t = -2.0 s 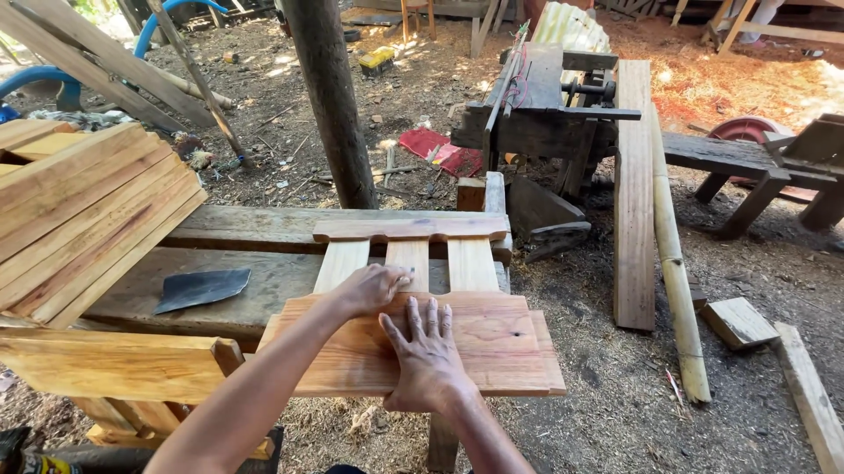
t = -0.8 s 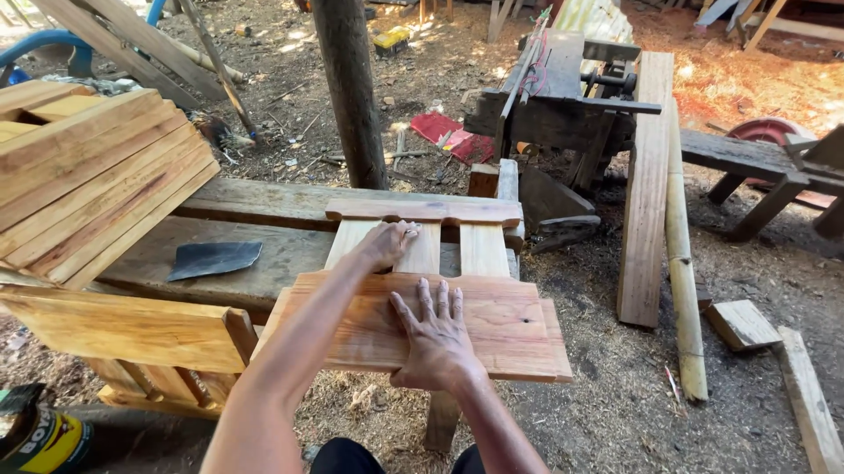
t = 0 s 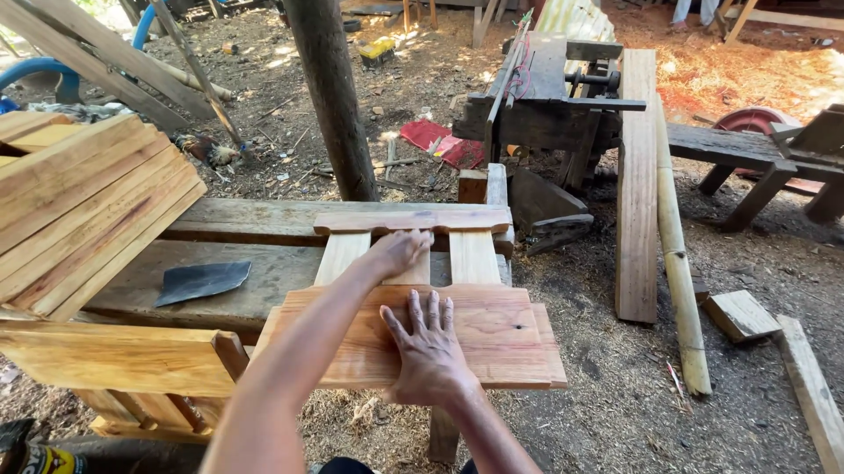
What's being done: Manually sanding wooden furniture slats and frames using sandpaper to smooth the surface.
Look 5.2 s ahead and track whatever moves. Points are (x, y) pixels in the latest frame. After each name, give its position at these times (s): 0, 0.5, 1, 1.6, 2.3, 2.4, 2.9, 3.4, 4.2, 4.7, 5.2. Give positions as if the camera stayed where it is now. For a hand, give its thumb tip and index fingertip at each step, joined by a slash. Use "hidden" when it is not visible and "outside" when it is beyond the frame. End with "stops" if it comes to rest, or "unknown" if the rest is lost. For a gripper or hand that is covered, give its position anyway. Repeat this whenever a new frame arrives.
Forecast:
small folded sandpaper piece: (423, 240) (427, 235) (426, 236) (415, 251) (423, 236) (419, 239) (413, 255) (410, 245) (401, 257) (409, 246) (413, 249)
left hand: (424, 251)/(420, 255) (428, 243)/(427, 240) (430, 241)/(427, 243) (424, 253)/(414, 258) (432, 240)/(425, 242) (429, 246)/(419, 250) (424, 262)/(418, 259) (417, 247)/(413, 242) (402, 256)/(408, 251) (410, 248)/(418, 242) (414, 250)/(424, 245)

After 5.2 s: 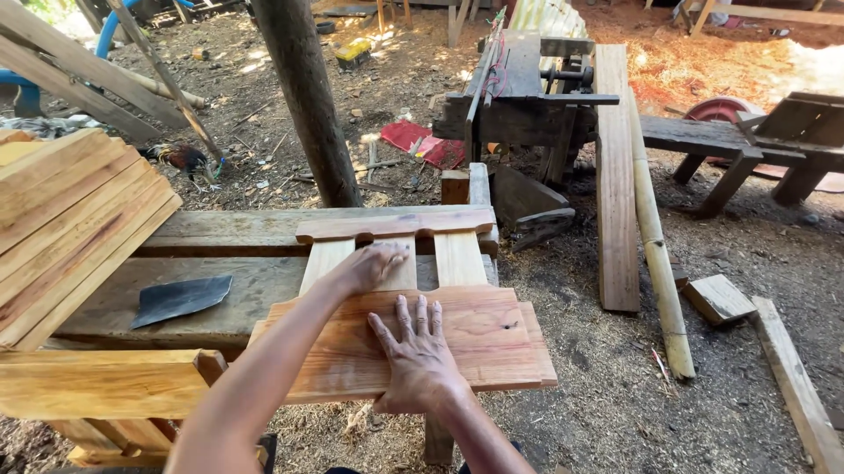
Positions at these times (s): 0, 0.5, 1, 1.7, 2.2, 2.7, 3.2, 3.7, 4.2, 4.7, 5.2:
slatted wooden chair back panel: (398, 309) (396, 310) (394, 307) (388, 305) (387, 305) stops
small folded sandpaper piece: (397, 255) (405, 246) (416, 242) (459, 260) (461, 259) (452, 254) (442, 245) (436, 241) (440, 243) (453, 233) (457, 230)
left hand: (398, 257)/(409, 251) (408, 253)/(410, 252) (431, 245)/(436, 239) (466, 259)/(464, 258) (469, 261)/(457, 265) (459, 254)/(455, 253) (454, 246)/(446, 247) (443, 243)/(439, 244) (448, 245)/(446, 244) (460, 237)/(452, 239) (463, 235)/(456, 235)
right hand: (382, 414)/(374, 313) (385, 412)/(374, 313) (410, 410)/(410, 309) (475, 389)/(444, 314) (476, 391)/(443, 314) (473, 389)/(445, 310) (468, 392)/(444, 313) (469, 392)/(444, 313) (473, 390)/(443, 313) (472, 389)/(442, 311) (469, 379)/(443, 309)

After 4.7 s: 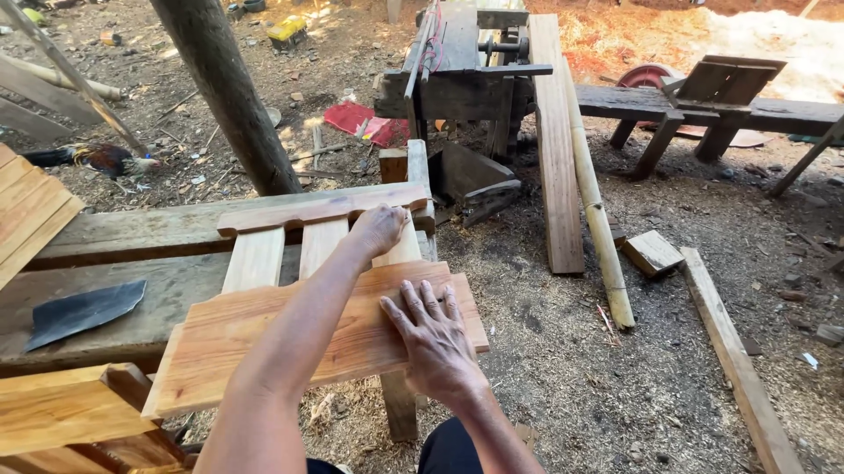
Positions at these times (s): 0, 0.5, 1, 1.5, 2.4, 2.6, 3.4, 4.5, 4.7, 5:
slatted wooden chair back panel: (322, 294) (322, 292) (322, 293) (323, 293) (323, 294) (327, 291) (335, 293) (334, 294) (333, 293) (339, 287)
large dark sandpaper sheet: (86, 312) (86, 312) (86, 312) (86, 312) (86, 312) (86, 312) (86, 312) (86, 312) (86, 312) (114, 294)
small folded sandpaper piece: (400, 216) (403, 213) (405, 216) (402, 217) (385, 254) (386, 221) (385, 273) (24, 298) (34, 300) (1, 317)
left hand: (406, 219)/(399, 222) (409, 217)/(402, 217) (413, 220)/(406, 220) (409, 221)/(400, 222) (390, 255)/(388, 253) (392, 224)/(386, 224) (390, 269)/(396, 262) (69, 294)/(72, 277) (83, 300)/(65, 267) (142, 306)/(121, 261)
right hand: (421, 369)/(385, 295) (417, 360)/(386, 293) (419, 359)/(387, 292) (420, 368)/(387, 293) (426, 371)/(389, 294) (424, 370)/(390, 293) (430, 356)/(397, 291) (410, 380)/(394, 292) (409, 381)/(393, 292) (409, 373)/(399, 289)

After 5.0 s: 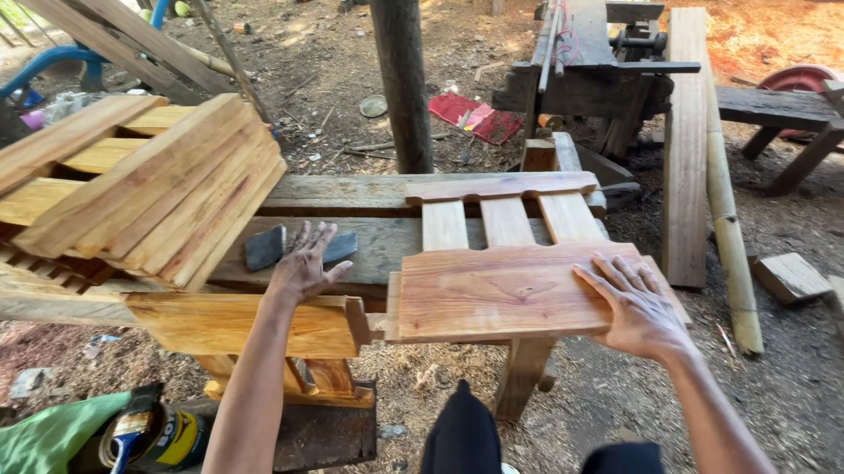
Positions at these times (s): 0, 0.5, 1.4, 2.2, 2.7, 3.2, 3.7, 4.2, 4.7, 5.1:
slatted wooden chair back panel: (517, 262) (502, 263) (483, 253) stops
large dark sandpaper sheet: (330, 248) (328, 233) (365, 269) (472, 264) (518, 265) (455, 268) (488, 268) (561, 277) (430, 284) (612, 295)
left hand: (345, 260)/(326, 221) (339, 242)/(339, 215) (418, 259)/(399, 234) (517, 245)/(515, 212) (565, 244)/(559, 210) (500, 247)/(460, 232) (515, 255)/(499, 225) (582, 269)/(560, 243) (452, 262)/(424, 268) (636, 301)/(594, 254)
right hand: (584, 347)/(578, 270) (604, 308)/(618, 258) (614, 250)/(605, 236) (608, 256)/(611, 232) (611, 257)/(606, 234) (615, 255)/(608, 234) (610, 254)/(604, 233) (616, 256)/(607, 235) stops

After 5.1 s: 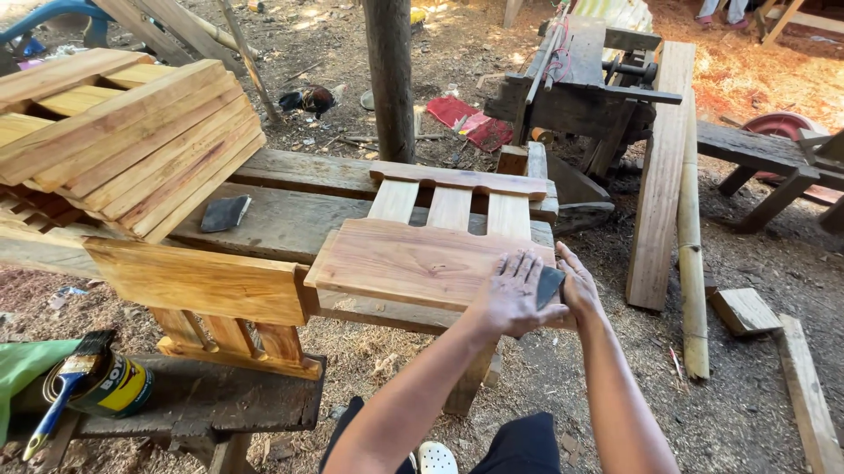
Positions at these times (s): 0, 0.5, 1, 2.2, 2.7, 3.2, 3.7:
slatted wooden chair back panel: (444, 242) (446, 244) (449, 241) (454, 246) (458, 240) (460, 232) (452, 230)
large dark sandpaper sheet: (541, 288) (382, 268) (378, 264) (499, 269) (525, 285) (474, 264) (362, 234)
left hand: (563, 297)/(536, 251) (400, 273)/(377, 238) (357, 298)/(388, 265) (347, 259)/(322, 242) (348, 248)/(340, 246) (348, 237)/(340, 230) (317, 205)/(305, 187)
right hand: (565, 263)/(559, 243) (565, 264)/(561, 244) (565, 255)/(585, 229) (529, 297)/(509, 273) (547, 329)/(522, 297) (494, 306)/(475, 282) (379, 254)/(354, 242)

